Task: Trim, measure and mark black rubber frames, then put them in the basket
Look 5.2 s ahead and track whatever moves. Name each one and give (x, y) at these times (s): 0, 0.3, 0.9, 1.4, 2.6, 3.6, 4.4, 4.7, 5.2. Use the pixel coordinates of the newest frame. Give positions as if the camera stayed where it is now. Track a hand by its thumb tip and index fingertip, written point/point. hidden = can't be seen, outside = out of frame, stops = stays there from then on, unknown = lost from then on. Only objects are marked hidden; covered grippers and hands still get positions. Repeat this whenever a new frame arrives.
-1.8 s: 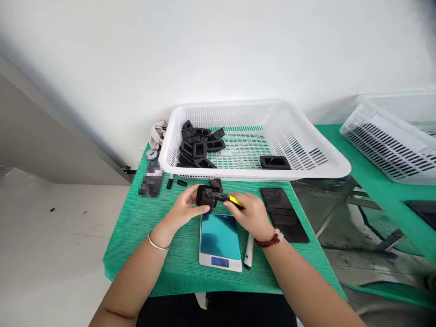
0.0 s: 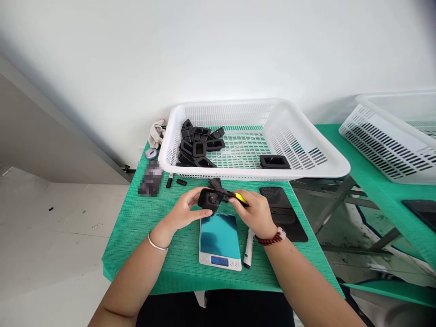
black rubber frame: (208, 200) (208, 199) (185, 189) (181, 195) (182, 191) (195, 195) (191, 187) (189, 187) (192, 189)
yellow utility knife: (238, 197) (241, 196) (222, 204) (224, 208) stops
black caliper: hidden (223, 197) (223, 197) (232, 195) (228, 193) (216, 206) (216, 200) (218, 197) (214, 201)
left hand: (212, 213)/(212, 191) (211, 214)/(211, 191) (177, 185)/(186, 179) (178, 187)/(183, 182) (171, 177)/(186, 179) (188, 181)/(202, 184) (181, 183)/(192, 178) (185, 185)/(190, 180) (177, 188)/(190, 185)
right hand: (229, 197)/(229, 197) (229, 196)/(231, 196) (220, 205)/(218, 198) (240, 197)/(240, 193) (229, 200)/(233, 190) (222, 209)/(222, 197) (223, 204)/(228, 198) (224, 202)/(235, 199) (226, 203)/(227, 197)

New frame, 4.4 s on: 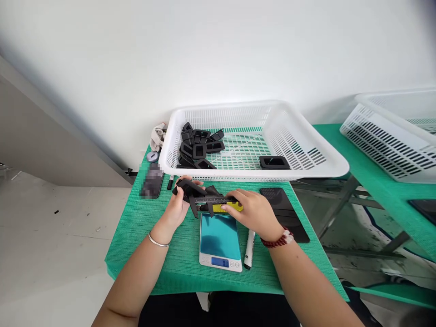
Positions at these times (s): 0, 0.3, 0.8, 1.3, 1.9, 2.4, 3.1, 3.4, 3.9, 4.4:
black rubber frame: (191, 189) (189, 189) (191, 191) (193, 192) (192, 194) (191, 195) (189, 196) (192, 192) (190, 190) (200, 195)
black caliper: (215, 201) (217, 198) (213, 202) (214, 202) (213, 204) (213, 204) (222, 190) stops
left hand: (181, 185)/(192, 180) (184, 187)/(190, 182) (176, 190)/(190, 187) (175, 203)/(192, 188) (194, 218)/(191, 190) (197, 206)/(190, 191) (196, 203)/(185, 187) (200, 204)/(188, 181) (193, 199)/(185, 182) (203, 204)/(196, 188)
right hand: (222, 205)/(227, 199) (223, 203)/(235, 201) (225, 205)/(227, 198) (225, 205)/(218, 193) (223, 208)/(216, 196) (221, 209)/(216, 197) (230, 198)/(236, 193) (230, 198)/(237, 196) (228, 201)/(237, 200) (226, 202)/(235, 200)

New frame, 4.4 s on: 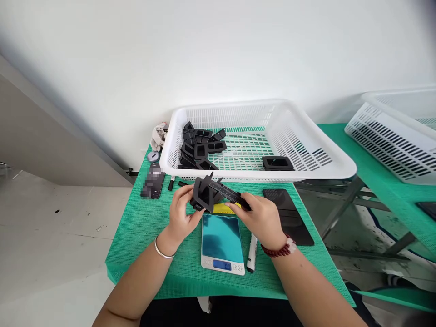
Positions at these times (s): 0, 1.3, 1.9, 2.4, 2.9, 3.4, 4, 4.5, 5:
black rubber frame: (202, 196) (194, 187) (193, 186) (196, 190) (201, 194) (199, 196) (215, 203) (218, 205) (162, 196)
black caliper: (225, 193) (239, 182) (234, 187) (238, 186) (235, 182) (234, 191) (240, 179) (234, 191) (221, 198)
left hand: (205, 205)/(198, 189) (191, 195)/(186, 182) (187, 192)/(189, 181) (185, 189)/(187, 180) (192, 189)/(199, 185) (191, 188)/(198, 186) (208, 209)/(205, 196) (211, 212)/(206, 202) (165, 181)/(170, 190)
right hand: (229, 203)/(238, 202) (243, 193)/(251, 197) (239, 195)/(252, 203) (240, 196)/(258, 206) (238, 197)/(245, 188) (240, 197)/(249, 201) (242, 194)/(248, 190) (237, 198)/(247, 203) (229, 200)/(231, 199)

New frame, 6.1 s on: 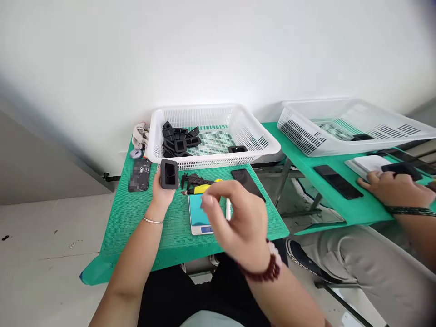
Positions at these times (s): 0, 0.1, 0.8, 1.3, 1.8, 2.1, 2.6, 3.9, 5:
black rubber frame: (170, 173) (171, 173) (180, 177) (183, 177) (186, 180) (185, 182) (182, 181) (190, 182) (191, 181)
dark sandpaper piece: (194, 179) (194, 179) (194, 179) (196, 175) (202, 171) (195, 173) (194, 175) (198, 178) (199, 178)
right hand: (206, 199)/(198, 201) (203, 190)/(201, 192) (201, 181)/(198, 179) (201, 176)/(199, 177) (205, 170)/(210, 175) (200, 176)/(206, 181) (204, 171)/(200, 179) (200, 179)/(204, 187) (200, 178)/(204, 187)

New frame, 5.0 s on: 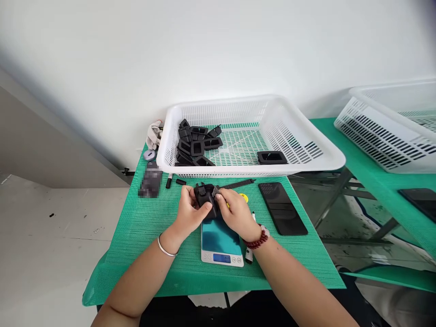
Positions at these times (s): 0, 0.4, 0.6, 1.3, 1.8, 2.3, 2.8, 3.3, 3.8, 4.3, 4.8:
black rubber frame: (204, 197) (202, 196) (203, 196) (204, 195) (208, 188) (208, 190) (207, 188) (210, 195) (210, 195) (207, 195) (205, 195)
dark sandpaper piece: (214, 200) (213, 200) (213, 200) (215, 193) (220, 186) (221, 187) (221, 187) (222, 190) stops
left hand: (211, 201)/(194, 197) (208, 200)/(192, 198) (210, 202)/(193, 198) (213, 208)/(193, 195) (210, 202)/(203, 181) (212, 204)/(208, 180) (205, 200)/(213, 183) (208, 204)/(220, 192) (209, 204)/(216, 187) (210, 203)/(212, 187) (208, 201)/(210, 186)
right hand: (216, 195)/(221, 205) (215, 197)/(219, 206) (217, 193)/(223, 205) (216, 193)/(219, 199) (223, 187)/(217, 190) (224, 189)/(216, 189) (223, 187)/(218, 191) (222, 187)/(225, 197) (220, 192)/(219, 194) (224, 185)/(228, 197) (222, 192)/(217, 194)

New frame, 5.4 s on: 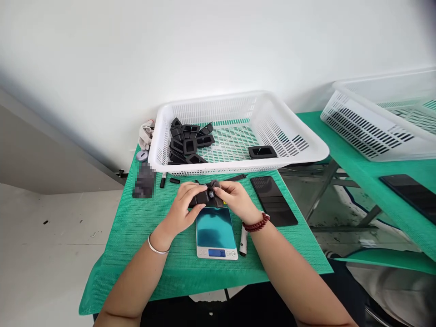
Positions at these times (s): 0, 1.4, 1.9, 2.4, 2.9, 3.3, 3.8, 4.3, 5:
black rubber frame: (200, 196) (202, 196) (202, 194) (198, 194) (199, 197) (196, 186) (198, 190) (198, 196) (196, 194)
left hand: (204, 204)/(208, 188) (204, 202)/(207, 187) (202, 203)/(207, 187) (202, 206)/(211, 195) (205, 206)/(203, 194) (196, 192)/(192, 183) (197, 194)/(196, 184) (197, 196)/(199, 188) (193, 192)/(194, 185)
right hand: (212, 188)/(221, 198) (212, 186)/(216, 195) (221, 177)/(218, 186) (217, 187)/(219, 196) (211, 194)/(210, 199) (211, 186)/(213, 194) (210, 188)/(212, 197) (208, 188)/(217, 199) (209, 186)/(217, 198)

